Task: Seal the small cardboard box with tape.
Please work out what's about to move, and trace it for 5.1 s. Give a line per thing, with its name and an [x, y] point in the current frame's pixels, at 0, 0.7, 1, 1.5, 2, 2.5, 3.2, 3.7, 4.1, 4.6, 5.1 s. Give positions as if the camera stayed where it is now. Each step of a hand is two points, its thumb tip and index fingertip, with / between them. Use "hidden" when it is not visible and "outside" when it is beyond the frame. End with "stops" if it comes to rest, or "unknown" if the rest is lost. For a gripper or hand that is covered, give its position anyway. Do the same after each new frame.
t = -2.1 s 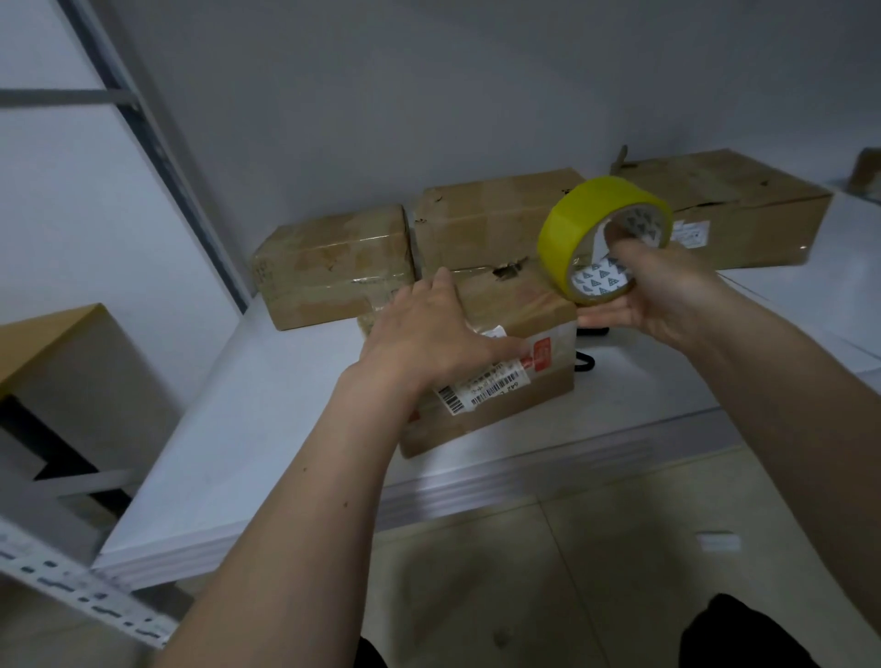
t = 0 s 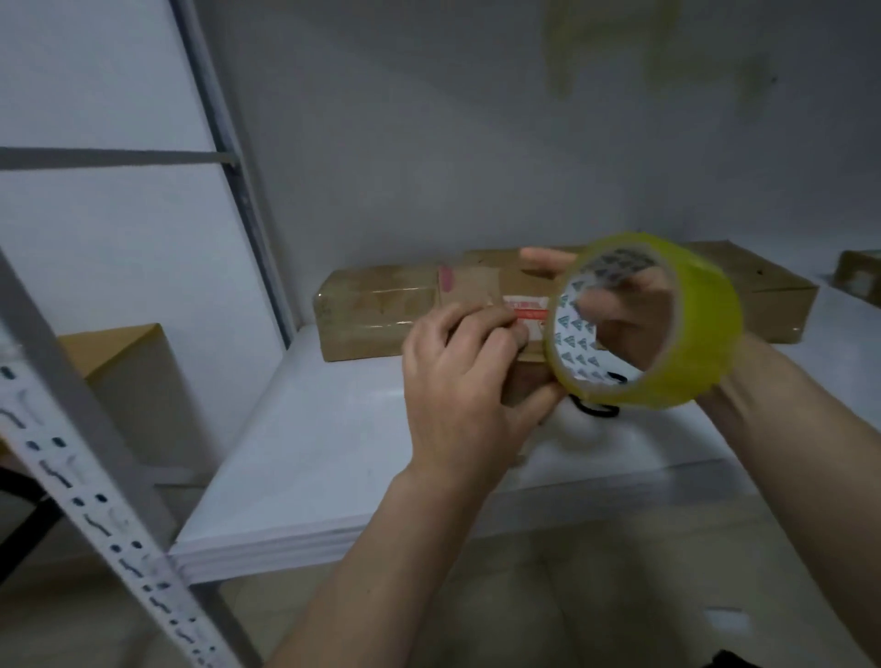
small cardboard box with red and white labels: [498, 344] [462, 392] [457, 386] [464, 393] [508, 404] [506, 438] [497, 446] [497, 445] [498, 443] [509, 435] [514, 440]
yellow tape roll: hidden [549, 288] [531, 259] [526, 263] [510, 179] [519, 285] [472, 286] [480, 287] [487, 280] [483, 277] [500, 280]
black-handled scissors: [592, 399] [592, 399] [592, 399] [592, 399] [592, 399] [592, 399] [573, 384] [572, 382] [584, 382] [606, 347] [573, 336]
left hand: [558, 360]/[510, 337] [496, 327]/[487, 306] [490, 311]/[484, 297] [512, 318]/[494, 308] [497, 260]/[484, 270] [504, 344]/[484, 284] [526, 309]/[487, 280] [527, 316]/[503, 299] [528, 322]/[483, 282] [529, 303]/[482, 279] [545, 311]/[495, 281]

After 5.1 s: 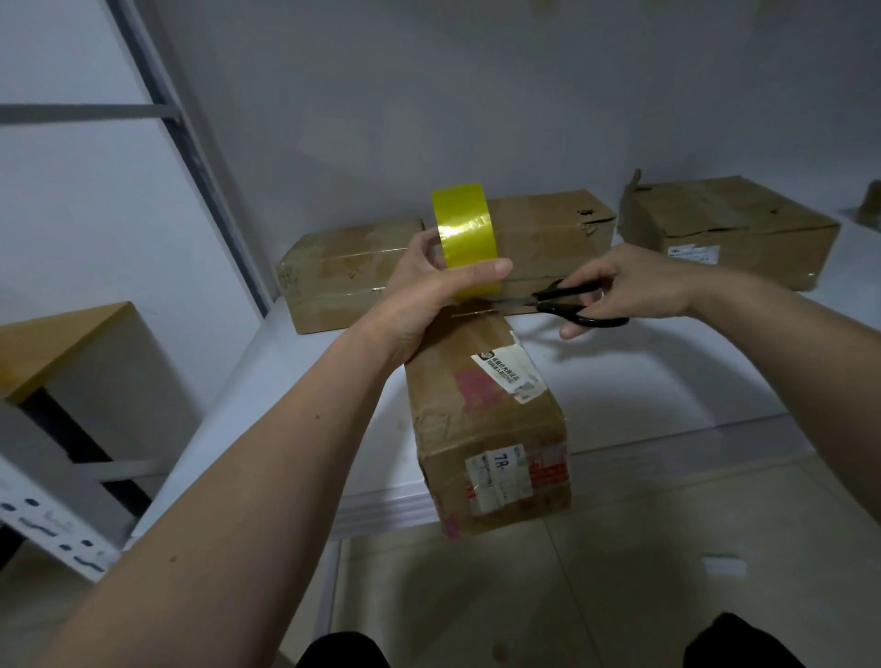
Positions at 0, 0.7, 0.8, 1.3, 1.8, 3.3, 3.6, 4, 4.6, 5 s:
small cardboard box with red and white labels: [486, 417] [488, 415] [491, 413] [494, 413] [496, 413] [483, 407] [487, 402] [509, 398] [482, 417] [477, 427]
yellow tape roll: [465, 238] [471, 238] [474, 238] [470, 232] [469, 231] [339, 273] [333, 314] [364, 317] [377, 243] [352, 273]
black-handled scissors: [544, 302] [537, 300] [534, 297] [536, 294] [536, 292] hidden hidden hidden [624, 369] [624, 369]
left hand: [513, 274]/[465, 239] [519, 275]/[467, 237] [519, 278]/[466, 236] [516, 270]/[462, 233] [516, 263]/[462, 229] [373, 252]/[372, 260] [322, 271]/[361, 291] [333, 277]/[401, 302] [364, 203]/[414, 222] [337, 235]/[393, 248]
right hand: [556, 332]/[539, 302] [547, 340]/[549, 317] [539, 336]/[533, 303] [535, 337]/[539, 304] [540, 331]/[569, 300] [443, 344]/[460, 292] [455, 335]/[490, 275] [508, 304]/[499, 336] [517, 328]/[502, 312] [445, 293]/[488, 257]

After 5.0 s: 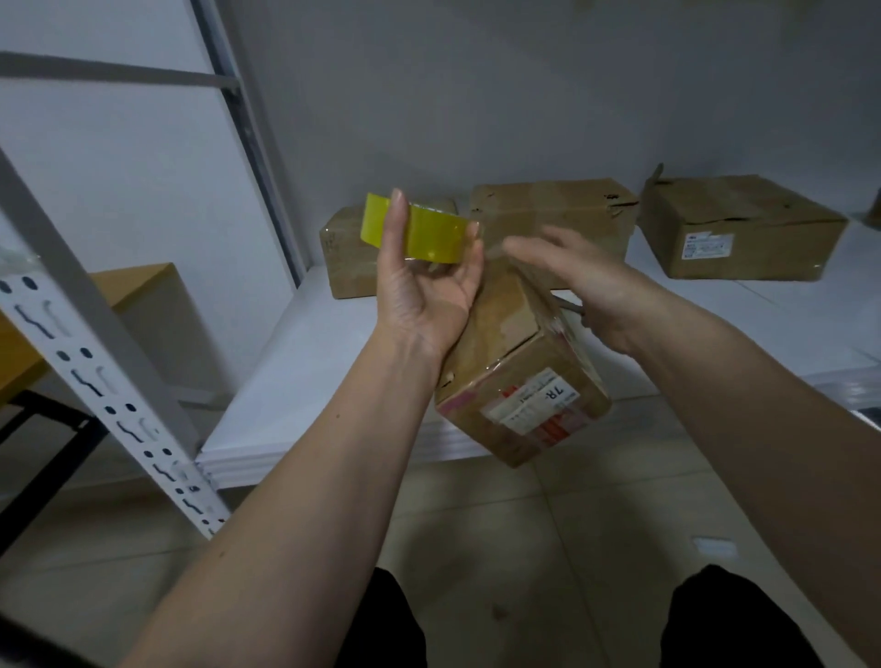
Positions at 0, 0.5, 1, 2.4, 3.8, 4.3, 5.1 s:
small cardboard box with red and white labels: [520, 365] [524, 357] [525, 364] [492, 279] [528, 358] stops
yellow tape roll: [416, 230] [408, 235] [401, 258] [376, 264] [470, 172] [464, 178] [485, 217]
left hand: [412, 192]/[449, 212] [404, 201]/[436, 214] [394, 221]/[433, 230] [342, 238]/[415, 233] [457, 270]/[463, 249] [435, 287]/[459, 255] [422, 302]/[423, 298]
right hand: [501, 248]/[533, 226] [534, 303]/[540, 255] [462, 343]/[488, 292] [508, 286]/[533, 201] [505, 146]/[489, 138] [493, 156]/[477, 148] [489, 220]/[491, 211]

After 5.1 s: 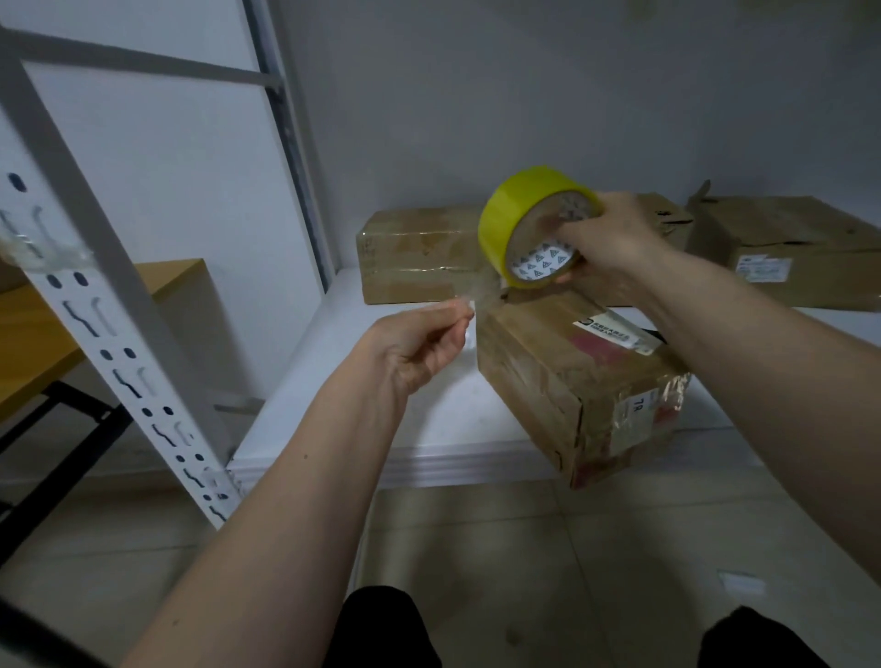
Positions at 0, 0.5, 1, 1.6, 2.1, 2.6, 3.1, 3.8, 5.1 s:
yellow tape roll: [540, 229] [538, 241] [540, 231] [537, 239] [540, 237] [542, 242] [540, 245] [541, 249] [577, 239]
left hand: [468, 314]/[470, 311] [472, 316]/[472, 313] [474, 311]/[457, 307] [483, 322]/[469, 316] [502, 295]/[482, 277] [503, 302]/[508, 306] [510, 313]/[527, 291] [509, 297]/[514, 301] [595, 301]/[517, 281]
right hand: [543, 232]/[547, 223] [546, 224]/[546, 233] [537, 219]/[551, 227] [534, 221]/[545, 232] [538, 240]/[549, 240] [553, 240]/[554, 239] [553, 242]/[560, 239] [550, 243]/[552, 246] [588, 253]/[583, 253]

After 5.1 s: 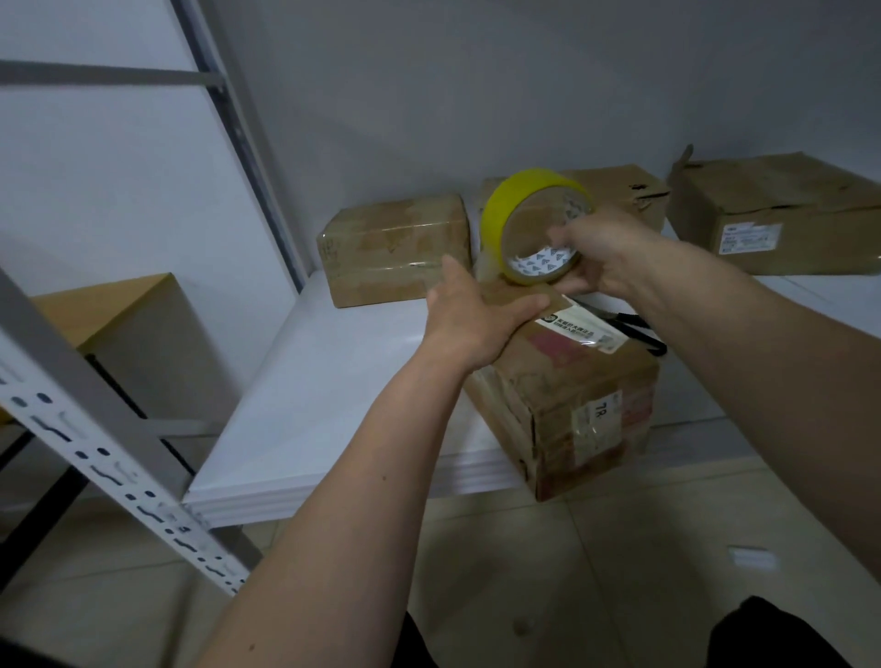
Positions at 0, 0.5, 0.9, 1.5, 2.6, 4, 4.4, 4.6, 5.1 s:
small cardboard box with red and white labels: [557, 386] [556, 387] [558, 386] [536, 369] [554, 376] [556, 377] [535, 371] [531, 362] [554, 378]
yellow tape roll: [538, 227] [554, 232] [584, 251] [533, 214] [529, 232] [596, 265] [573, 254] [536, 216] [456, 256]
left hand: [557, 295]/[478, 277] [550, 296]/[472, 279] [555, 296]/[476, 279] [518, 293]/[459, 289] [494, 296]/[468, 262] [489, 302]/[464, 269] [463, 308]/[442, 284] [455, 321]/[445, 288] [501, 310]/[465, 299]
right hand: [551, 241]/[545, 241] [543, 256]/[539, 272] [585, 267]/[566, 289] [522, 246]/[508, 270] [537, 254]/[546, 247] [608, 266]/[594, 287] [561, 271]/[549, 292] [531, 241]/[529, 264] [472, 253]/[515, 262]

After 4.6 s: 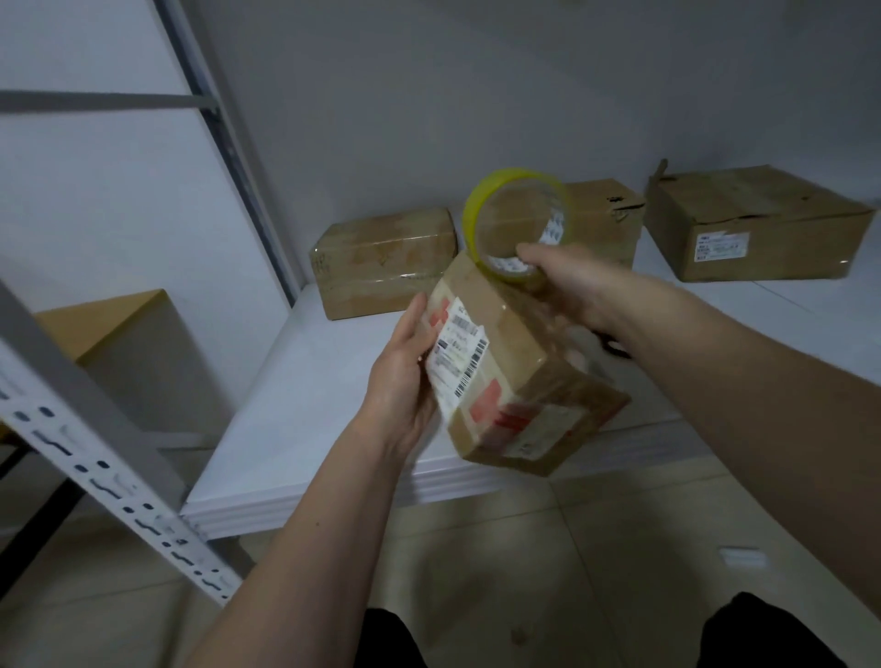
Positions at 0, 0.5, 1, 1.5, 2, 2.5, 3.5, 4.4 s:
small cardboard box with red and white labels: [516, 365] [539, 379] [533, 380] [533, 381] [536, 382] [535, 376] [542, 381] [524, 378]
yellow tape roll: [518, 226] [442, 265] [472, 252] [464, 258] [460, 261] [445, 263] [467, 275] [459, 264]
left hand: [443, 327]/[433, 296] [486, 316]/[452, 306] [488, 318]/[446, 291] [491, 326]/[442, 308] [527, 328]/[451, 305] [471, 314]/[441, 314] [525, 350]/[486, 289] [469, 343]/[467, 328]
right hand: [514, 250]/[512, 271] [457, 262]/[499, 269] [483, 258]/[492, 254] [476, 264]/[477, 262] [477, 269]/[476, 267] [501, 346]/[522, 299] [473, 276]/[466, 261] [443, 249]/[434, 238]

